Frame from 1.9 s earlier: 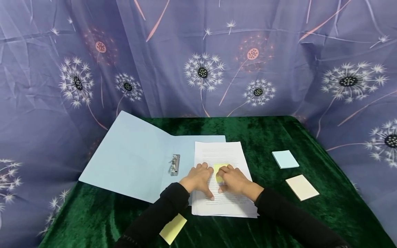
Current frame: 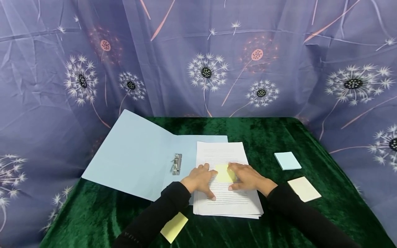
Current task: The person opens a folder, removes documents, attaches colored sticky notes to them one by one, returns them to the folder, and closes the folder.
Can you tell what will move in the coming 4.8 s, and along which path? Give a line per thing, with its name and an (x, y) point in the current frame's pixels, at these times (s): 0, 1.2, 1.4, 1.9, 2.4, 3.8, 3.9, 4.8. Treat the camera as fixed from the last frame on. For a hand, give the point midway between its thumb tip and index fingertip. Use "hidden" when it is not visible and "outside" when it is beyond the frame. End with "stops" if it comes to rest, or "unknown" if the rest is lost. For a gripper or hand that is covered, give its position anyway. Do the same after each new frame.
left hand: (218, 186) (218, 186) (219, 186) (218, 186) (218, 186) (218, 186) (218, 186) (222, 212)
right hand: (230, 176) (222, 177) (226, 176) (234, 177) (237, 178) (261, 184) (262, 184) unknown

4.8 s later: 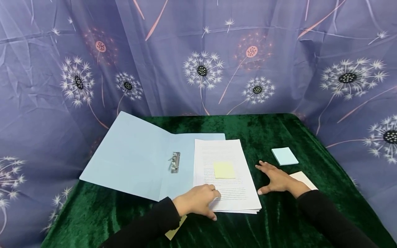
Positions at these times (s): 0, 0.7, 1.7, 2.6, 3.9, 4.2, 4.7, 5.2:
white printed top sheet: (223, 174) (223, 174) (221, 165) (183, 146) (169, 154) (169, 151) (169, 155) (169, 155)
left hand: (220, 208) (217, 206) (201, 181) (168, 169) (150, 169) (183, 174) (204, 208) (203, 209)

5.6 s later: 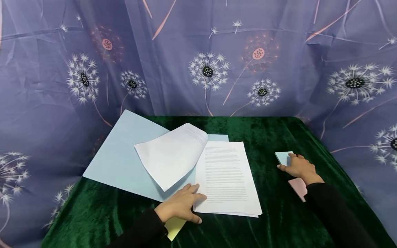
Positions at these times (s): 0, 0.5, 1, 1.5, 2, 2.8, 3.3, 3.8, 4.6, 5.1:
blue sticky note pad: (284, 158) (284, 158) (284, 158) (283, 159) (278, 157) (230, 171) (223, 175) (217, 179) (221, 188) (220, 187)
right hand: (288, 160) (290, 161) (290, 161) (291, 161) (283, 159) (236, 174) (227, 179) (227, 178) (228, 193) (229, 189)

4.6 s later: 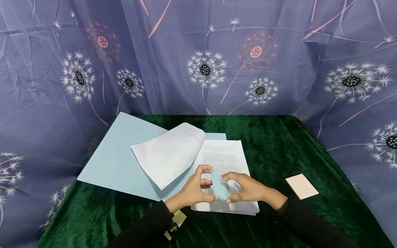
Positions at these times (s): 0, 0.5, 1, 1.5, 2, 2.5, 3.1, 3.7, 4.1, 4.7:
blue sticky note pad: (219, 187) (218, 186) (217, 184) (212, 191) (212, 192) (212, 192) (212, 191) (211, 189) (211, 189) (208, 190)
single blue sticky note: hidden hidden hidden (225, 188) (226, 187) (226, 184) (228, 182) (229, 179) (231, 178) (232, 177)
left hand: (216, 182) (217, 179) (219, 181) (214, 181) (211, 183) (210, 183) (209, 183) (207, 182) (206, 182) (203, 183)
right hand: (226, 192) (227, 188) (225, 185) (227, 182) (227, 180) (230, 178) (234, 175) (237, 173) (240, 171) (242, 171)

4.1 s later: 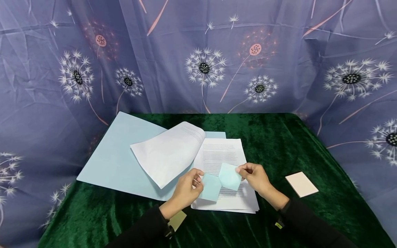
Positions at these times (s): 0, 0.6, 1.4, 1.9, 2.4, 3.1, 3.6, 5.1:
blue sticky note pad: (210, 188) (208, 188) (205, 191) (203, 194) (200, 197) (193, 200) (165, 216) hidden
single blue sticky note: (230, 176) (231, 176) (234, 176) (232, 167) (222, 169) (221, 172) stops
left hand: (205, 181) (202, 182) (199, 183) (197, 185) (194, 188) (188, 190) (164, 202) unknown
right hand: (239, 170) (241, 170) (243, 169) (236, 165) (227, 175) (225, 178) stops

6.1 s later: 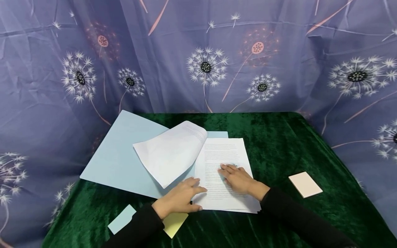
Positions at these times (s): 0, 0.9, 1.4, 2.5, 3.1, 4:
right hand: (224, 177) (225, 176) (233, 175) (220, 180) (224, 178) (240, 175)

